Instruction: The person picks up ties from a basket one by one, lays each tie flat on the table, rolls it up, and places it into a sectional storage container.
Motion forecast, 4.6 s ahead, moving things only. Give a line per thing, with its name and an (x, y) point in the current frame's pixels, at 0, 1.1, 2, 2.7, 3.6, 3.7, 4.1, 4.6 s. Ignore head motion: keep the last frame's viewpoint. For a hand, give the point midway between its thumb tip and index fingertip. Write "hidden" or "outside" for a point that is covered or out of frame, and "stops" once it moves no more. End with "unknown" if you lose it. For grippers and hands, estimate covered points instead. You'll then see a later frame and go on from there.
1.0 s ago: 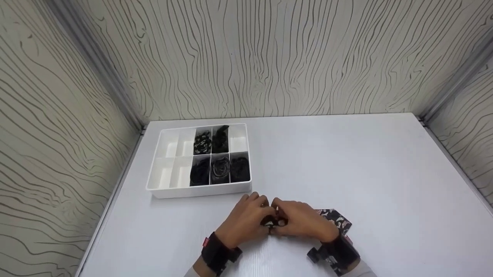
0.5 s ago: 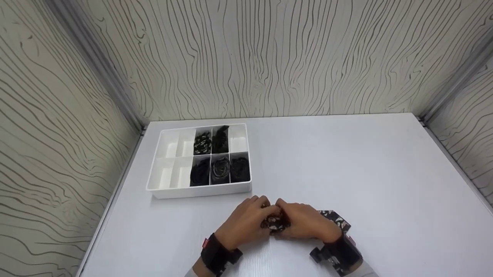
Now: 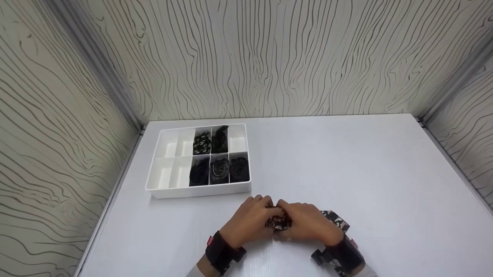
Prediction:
dark brown floral patterned tie: (280, 222) (285, 222) (288, 222) (289, 222) (288, 216) (287, 215) (278, 207) (276, 206)
left hand: (285, 229) (291, 231) (293, 229) (296, 230) (292, 210) (292, 209) (286, 205) (284, 210)
right hand: (283, 232) (289, 232) (292, 231) (293, 232) (295, 221) (292, 221) (296, 210) (290, 211)

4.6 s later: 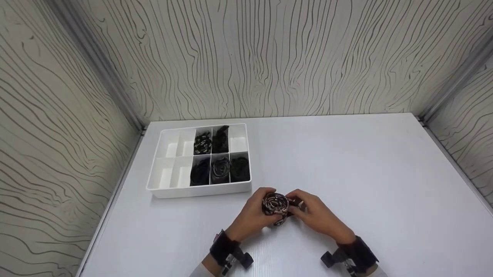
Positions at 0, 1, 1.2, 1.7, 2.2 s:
dark brown floral patterned tie: (277, 205) (239, 145) (237, 133) (235, 128) (240, 133)
left hand: (284, 209) (248, 152) (243, 140) (241, 136) (245, 142)
right hand: (291, 210) (267, 182) (257, 176) stops

